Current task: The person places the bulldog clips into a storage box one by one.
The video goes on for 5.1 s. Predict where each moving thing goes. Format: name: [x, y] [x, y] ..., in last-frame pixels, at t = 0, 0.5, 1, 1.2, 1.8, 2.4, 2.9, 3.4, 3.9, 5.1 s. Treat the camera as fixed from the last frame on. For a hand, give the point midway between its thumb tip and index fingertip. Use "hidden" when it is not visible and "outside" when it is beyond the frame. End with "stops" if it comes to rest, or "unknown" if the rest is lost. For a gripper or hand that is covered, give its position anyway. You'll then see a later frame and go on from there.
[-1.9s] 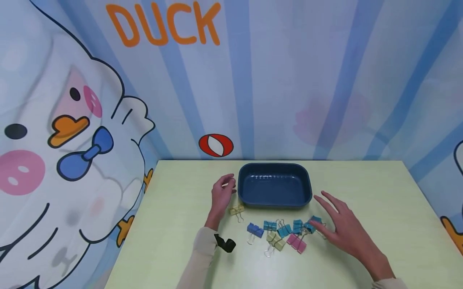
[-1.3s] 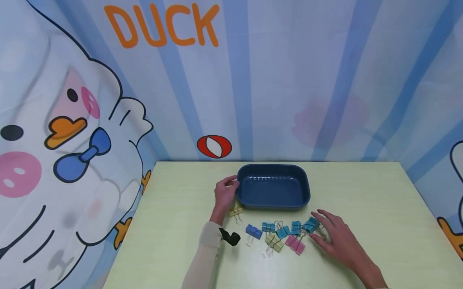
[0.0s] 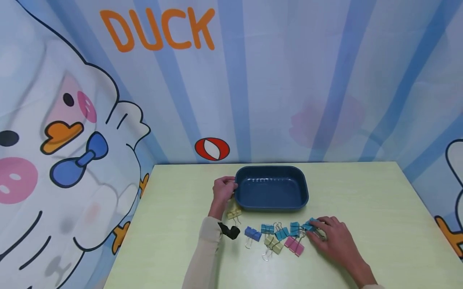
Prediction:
teal bulldog clip: [308, 225] [317, 207] [292, 172] [281, 169] [275, 169] [266, 194] stops
teal bulldog clip: [294, 229] [294, 229] [294, 229] [294, 229] [294, 229] [294, 229] [294, 229] [295, 229] [294, 231] [313, 198]
right hand: [302, 222] [310, 206] [288, 174] [277, 170] [271, 169] [278, 181] [289, 216] [291, 226] [292, 224] [309, 196]

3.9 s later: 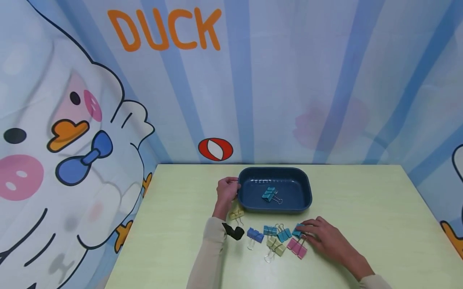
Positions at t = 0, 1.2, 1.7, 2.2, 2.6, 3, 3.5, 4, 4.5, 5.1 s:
teal bulldog clip: [297, 232] [317, 200] [298, 178] [290, 175] [288, 186] stops
pink bulldog clip: [297, 249] [297, 249] [297, 249] [297, 249] [297, 249] [297, 249] [297, 249] [296, 248] [296, 249] [300, 239]
right hand: [294, 226] [313, 198] [297, 178] [289, 173] [289, 177] [290, 195] [288, 228] [288, 246] [287, 243] [292, 234]

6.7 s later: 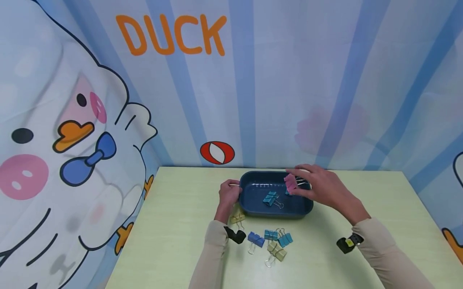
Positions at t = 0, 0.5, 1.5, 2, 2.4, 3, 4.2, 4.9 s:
pink bulldog clip: [291, 184] [283, 199] stops
teal bulldog clip: [286, 239] [286, 239] [286, 239] [286, 242] [289, 240] [286, 219] [263, 185] [257, 198]
right hand: [285, 180] [285, 199] [282, 231] [283, 234] [285, 234] [283, 214] [263, 183] [267, 193]

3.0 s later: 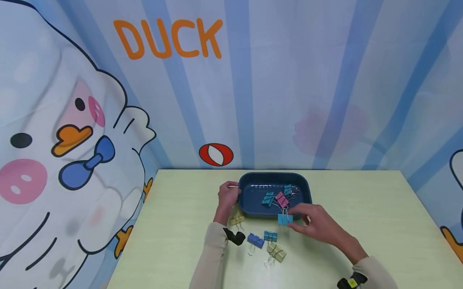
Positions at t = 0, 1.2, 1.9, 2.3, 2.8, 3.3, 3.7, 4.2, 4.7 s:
teal bulldog clip: [285, 219] [262, 186] [256, 200] stops
yellow bulldog clip: [276, 252] [276, 252] [276, 252] [276, 252] [276, 252] [276, 251] [277, 252] [278, 250] [279, 238]
right hand: [282, 215] [261, 184] [266, 194] [267, 215] [273, 243] [273, 249] [274, 247] [275, 243] [276, 233]

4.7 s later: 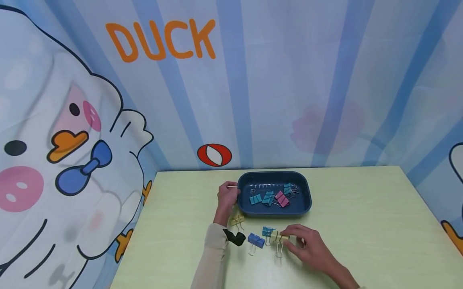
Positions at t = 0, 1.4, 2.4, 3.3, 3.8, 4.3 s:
yellow bulldog clip: [279, 237] [274, 173] [251, 187] stops
right hand: [276, 232] [274, 171] [273, 181] [266, 226] stops

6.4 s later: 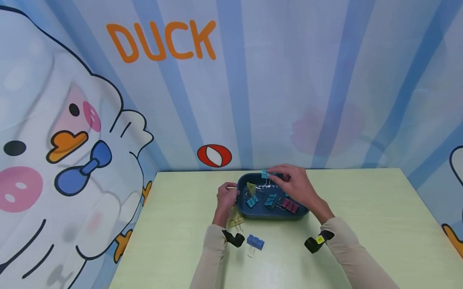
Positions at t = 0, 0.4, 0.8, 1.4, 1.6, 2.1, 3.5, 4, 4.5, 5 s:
teal bulldog clip: [266, 174] [257, 197] [257, 197] [257, 197] [257, 197] [257, 197] [257, 197] hidden hidden hidden
blue bulldog clip: [255, 242] [255, 242] [255, 242] [255, 242] [255, 242] [255, 242] [254, 232] [255, 200] [264, 177] [264, 205]
right hand: [265, 173] [269, 176] [265, 192] [254, 232] [252, 235] [252, 236] [252, 226] [256, 199] [264, 178] [268, 172]

